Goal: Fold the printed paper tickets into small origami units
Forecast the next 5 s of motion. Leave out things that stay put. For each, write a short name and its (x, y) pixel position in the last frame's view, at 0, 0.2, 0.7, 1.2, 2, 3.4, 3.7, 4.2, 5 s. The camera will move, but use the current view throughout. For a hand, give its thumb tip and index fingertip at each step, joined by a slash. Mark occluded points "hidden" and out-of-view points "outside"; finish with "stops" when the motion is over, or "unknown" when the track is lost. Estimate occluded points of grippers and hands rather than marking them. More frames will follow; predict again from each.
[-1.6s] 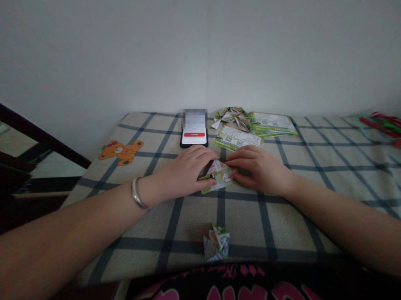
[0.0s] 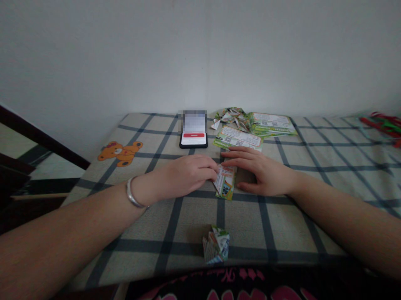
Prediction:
folded printed paper ticket: (225, 181) (225, 183) (226, 182) (224, 183) (223, 174) (222, 171) stops
left hand: (210, 176)/(218, 182) (211, 181)/(219, 181) (211, 184)/(217, 185) (213, 195)/(214, 188) (214, 191)/(217, 179) (216, 180)/(208, 178) (217, 176)/(208, 176) (215, 175)/(207, 174) (214, 178)/(217, 175)
right hand: (238, 187)/(222, 167) (236, 187)/(222, 169) (236, 198)/(241, 180) (236, 190)/(237, 184) (232, 183)/(234, 180) (231, 178)/(229, 178) (229, 174)/(228, 176) (228, 173)/(227, 174) (238, 180)/(234, 175)

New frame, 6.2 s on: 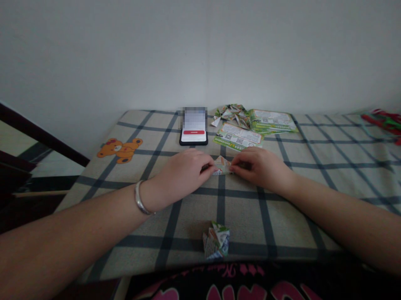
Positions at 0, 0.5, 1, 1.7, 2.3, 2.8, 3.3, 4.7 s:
left hand: (215, 169)/(211, 170) (214, 169)/(206, 168) (213, 169)/(208, 166) (214, 174)/(219, 173) (213, 174)/(220, 172) (208, 172)/(210, 175) (201, 170)/(204, 176) (213, 175)/(222, 159)
right hand: (231, 168)/(234, 169) (232, 169)/(234, 168) (232, 169)/(233, 167) (231, 169)/(229, 165) (233, 173)/(225, 176) (241, 174)/(236, 179) (250, 172)/(243, 179) (236, 174)/(230, 168)

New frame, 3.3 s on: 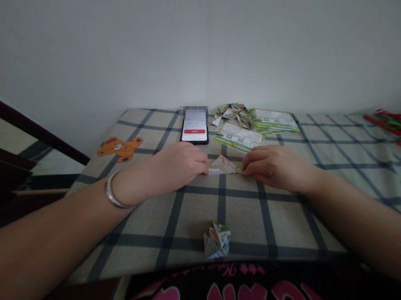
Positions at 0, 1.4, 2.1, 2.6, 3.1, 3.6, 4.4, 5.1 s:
left hand: (202, 169)/(205, 175) (214, 174)/(222, 157) (212, 166)/(227, 148) (214, 169)/(220, 172) (215, 179)/(224, 174) (216, 178)/(222, 176) (214, 176)/(221, 176) (216, 175)/(220, 160)
right hand: (252, 171)/(244, 179) (237, 173)/(231, 167) (237, 171)/(233, 168) (235, 176)/(233, 169) (235, 174)/(228, 164) (239, 165)/(230, 157) (235, 171)/(231, 167) (234, 176)/(231, 175)

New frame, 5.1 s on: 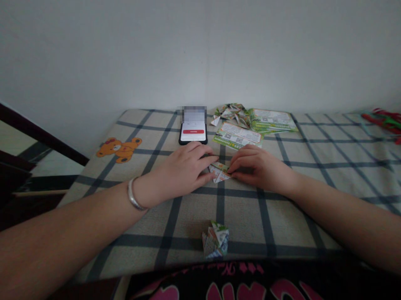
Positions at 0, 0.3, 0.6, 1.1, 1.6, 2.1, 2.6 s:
folded printed paper ticket: (219, 172) (218, 173) (219, 171) (221, 167) (222, 171) (223, 164) (220, 166)
left hand: (215, 175)/(218, 160) (212, 177)/(214, 163) (212, 175)/(215, 162) (217, 169)/(216, 167) (210, 173)/(216, 172) (212, 175)/(215, 173) (212, 172)/(223, 156)
right hand: (232, 176)/(230, 175) (231, 176)/(227, 168) (231, 174)/(229, 169) (235, 169)/(235, 169) (230, 180)/(226, 168) (232, 171)/(227, 162) (232, 171)/(228, 169)

